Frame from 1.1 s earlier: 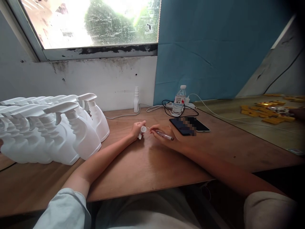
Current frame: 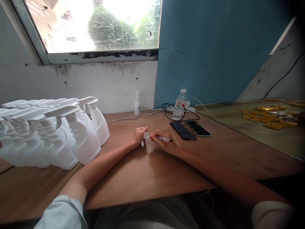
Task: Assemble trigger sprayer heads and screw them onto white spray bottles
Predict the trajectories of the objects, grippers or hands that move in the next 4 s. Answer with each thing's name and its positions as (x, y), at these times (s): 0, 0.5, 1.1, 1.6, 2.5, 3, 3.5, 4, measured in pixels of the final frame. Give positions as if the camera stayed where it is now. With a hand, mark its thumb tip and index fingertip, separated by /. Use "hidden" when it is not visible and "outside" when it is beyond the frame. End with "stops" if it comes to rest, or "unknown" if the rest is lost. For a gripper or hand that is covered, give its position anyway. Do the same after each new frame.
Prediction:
white trigger sprayer head: (145, 137) (145, 138) (146, 138) (146, 138) (157, 140) stops
small clear-handled screwdriver: (163, 139) (164, 138) (163, 131) (163, 131) (170, 128) (174, 126) (173, 127) (165, 145)
white bottle without sprayer: (137, 104) (137, 104) (137, 104) (137, 104) (137, 104) (139, 102) (141, 110) (141, 119)
left hand: (148, 127)/(146, 134) (149, 128)/(147, 134) (148, 127)/(146, 133) (147, 125)/(146, 132) (157, 126)/(154, 128) (143, 113)/(140, 107) (139, 119)/(141, 114) (142, 128)/(144, 124)
right hand: (151, 136)/(152, 139) (152, 137)/(153, 140) (155, 132)/(158, 134) (156, 131)/(159, 134) (167, 132)/(172, 133) (170, 128)/(173, 130) (169, 130)/(172, 132) (155, 144)/(151, 141)

